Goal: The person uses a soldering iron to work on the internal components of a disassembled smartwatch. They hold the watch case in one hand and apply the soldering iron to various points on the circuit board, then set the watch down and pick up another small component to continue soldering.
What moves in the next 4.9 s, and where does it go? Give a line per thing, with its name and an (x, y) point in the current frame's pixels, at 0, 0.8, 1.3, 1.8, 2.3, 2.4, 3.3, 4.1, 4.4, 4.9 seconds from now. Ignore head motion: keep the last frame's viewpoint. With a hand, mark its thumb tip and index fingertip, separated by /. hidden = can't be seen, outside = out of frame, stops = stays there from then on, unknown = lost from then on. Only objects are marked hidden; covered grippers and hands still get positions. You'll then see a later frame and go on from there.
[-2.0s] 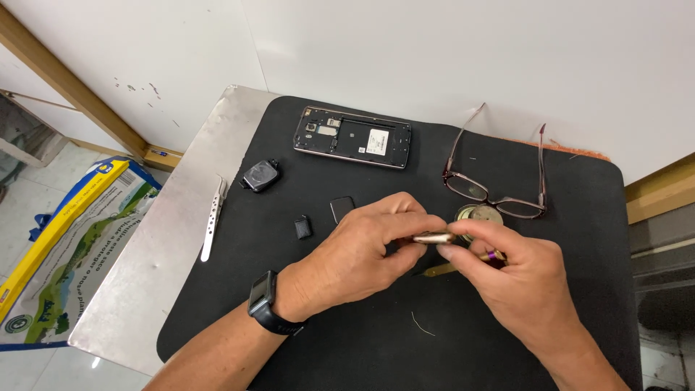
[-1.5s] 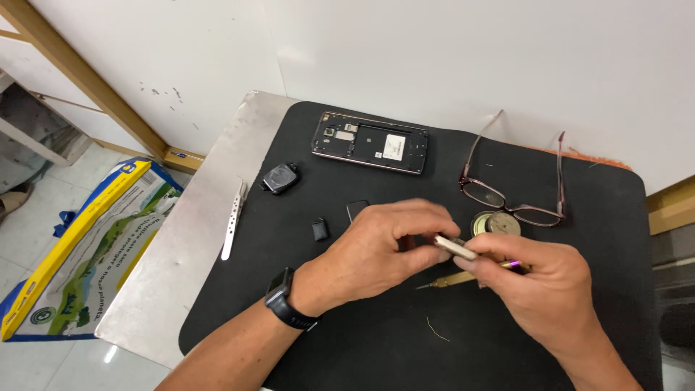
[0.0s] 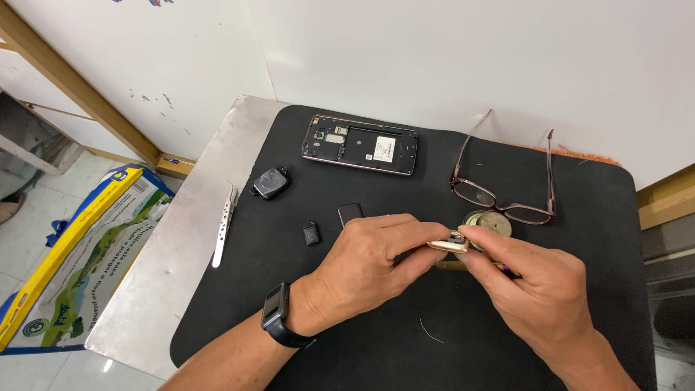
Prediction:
gold smartwatch case: (448, 243) (450, 244) (443, 240) (445, 237) (446, 233) (446, 234) (448, 240) (449, 255) (448, 241) (418, 256)
gold precision screwdriver with purple band: (462, 266) hidden hidden hidden hidden hidden hidden hidden hidden (481, 287)
left hand: (443, 246)/(452, 236) (448, 265)/(455, 210) (438, 260)/(460, 212) (434, 252)/(461, 212) (429, 228)/(457, 214) (428, 227)/(458, 216) (432, 234)/(456, 217) (430, 288)/(472, 237) (438, 245)/(462, 237) (412, 252)/(410, 259)
right hand: (470, 248)/(469, 229) (473, 247)/(469, 239) (461, 247)/(462, 246) (462, 246)/(464, 241) (463, 242)/(467, 232) (463, 243)/(469, 231) (470, 243)/(472, 238) (454, 274)/(459, 267) (445, 268)/(444, 258) (464, 285)/(458, 248)

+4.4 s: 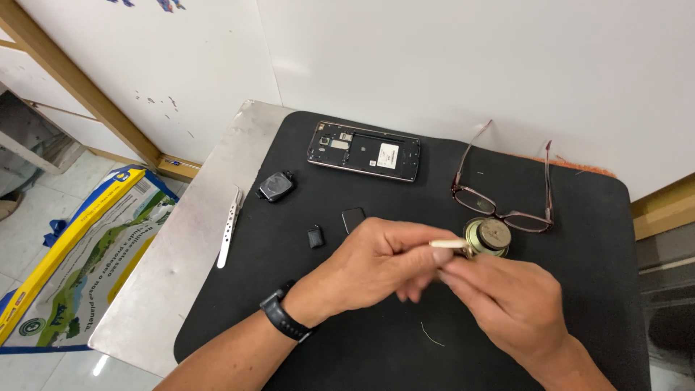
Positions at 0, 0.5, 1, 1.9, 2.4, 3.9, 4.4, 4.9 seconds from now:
gold smartwatch case: (453, 248) (422, 262) stops
gold precision screwdriver with purple band: hidden (484, 293) (473, 276) (475, 275) (475, 275) (456, 248) stops
left hand: (444, 251)/(468, 243) (416, 258)/(414, 265) (417, 254)/(401, 269) (416, 255)/(407, 266) (417, 255)/(403, 266) (420, 256)/(393, 265) (416, 253)/(382, 252) (418, 254)/(382, 253)
right hand: (449, 274)/(449, 264) (468, 291)/(462, 255) (462, 262)/(468, 237) (458, 255)/(465, 232) (456, 257)/(463, 233) (435, 249)/(424, 225) (441, 255)/(414, 223) (434, 252)/(419, 224)

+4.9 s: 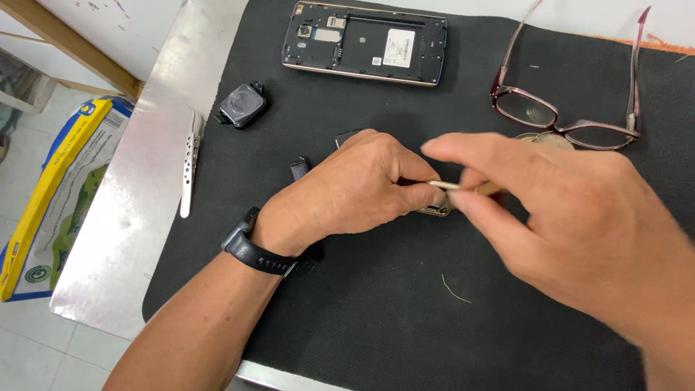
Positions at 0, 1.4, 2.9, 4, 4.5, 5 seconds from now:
gold smartwatch case: (441, 199) (446, 201) (447, 200) (451, 169) outside (337, 122)
gold precision screwdriver with purple band: (491, 188) (504, 205) (501, 204) (498, 222) (471, 251) (412, 295)
left hand: (438, 192)/(387, 193) (440, 196)/(396, 210) (439, 194)/(421, 211) (442, 171)/(468, 168) outside/(93, 0) (332, 134)/(327, 133)
right hand: (462, 190)/(442, 150) (475, 189)/(464, 167) (482, 194)/(462, 161) (484, 183)/(470, 181) (470, 213)/(454, 186) (377, 284)/(367, 281)

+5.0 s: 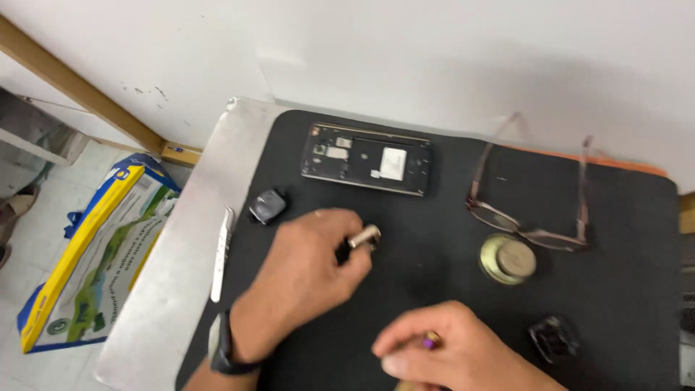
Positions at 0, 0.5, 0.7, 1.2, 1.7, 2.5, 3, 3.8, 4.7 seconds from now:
gold smartwatch case: (364, 238) (383, 375) (361, 369) (378, 345) (367, 329) (375, 335) (387, 341) (386, 351) (390, 344)
gold precision screwdriver with purple band: (416, 373) outside (468, 337) (432, 351) (420, 327) (420, 324) (435, 323) (444, 329) (444, 309)
left hand: (359, 246)/(356, 246) (385, 375)/(384, 366) (365, 372)/(363, 355) (368, 346)/(365, 329) (352, 329)/(337, 309) (375, 363)/(338, 304) (369, 365)/(369, 323) (357, 380)/(361, 355) (377, 387)/(357, 345)
right hand: (388, 361)/(379, 355) outside (459, 379)/(441, 353) (420, 364)/(403, 370) (416, 338)/(408, 353) (409, 336)/(412, 356) (412, 341)/(385, 317) (424, 339)/(397, 320) (423, 322)/(403, 306)

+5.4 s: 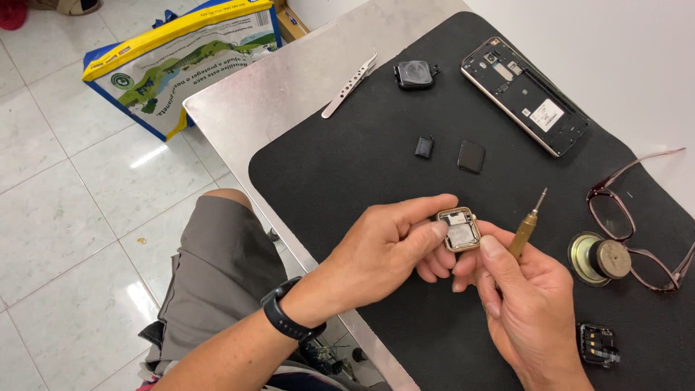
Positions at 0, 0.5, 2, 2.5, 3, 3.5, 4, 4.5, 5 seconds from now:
gold smartwatch case: (459, 229) (456, 230) (459, 228) (458, 228) (455, 237) (457, 248) (455, 247) (460, 253) (460, 256)
gold precision screwdriver with purple band: (520, 240) (514, 238) (512, 239) (509, 236) (505, 247) (549, 243) (650, 253) (565, 302) (540, 300)
left hand: (441, 228)/(460, 199) (443, 222)/(459, 199) (446, 221)/(461, 202) (461, 253)/(461, 199) (461, 262)/(467, 213) (468, 278)/(479, 222) (466, 278)/(477, 221) (468, 283)/(479, 218) (468, 287)/(481, 220)
right hand: (490, 245)/(471, 221) (486, 242)/(461, 229) (484, 234)/(465, 248) (481, 232)/(470, 271) (475, 244)/(466, 294) (561, 252)/(562, 205) (654, 295)/(654, 236) (559, 288)/(540, 264) (514, 288)/(504, 270)

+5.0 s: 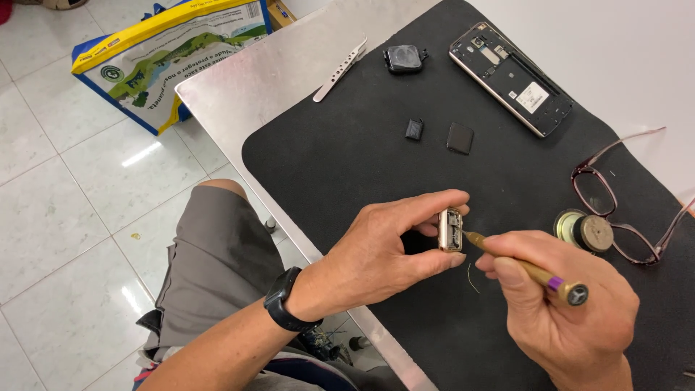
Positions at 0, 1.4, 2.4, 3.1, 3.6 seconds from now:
gold smartwatch case: (451, 231) (453, 236) (372, 164) (389, 85) (443, 155)
gold precision screwdriver with purple band: (526, 267) (534, 268) outside (643, 211) hidden
left hand: (458, 260)/(470, 196) (457, 264)/(474, 209) (387, 189)/(380, 140) (417, 100)/(430, 78) (460, 147)/(459, 133)
right hand: (502, 257)/(492, 242) (505, 256)/(498, 243) outside (640, 218)/(647, 191) (626, 241)/(605, 202)

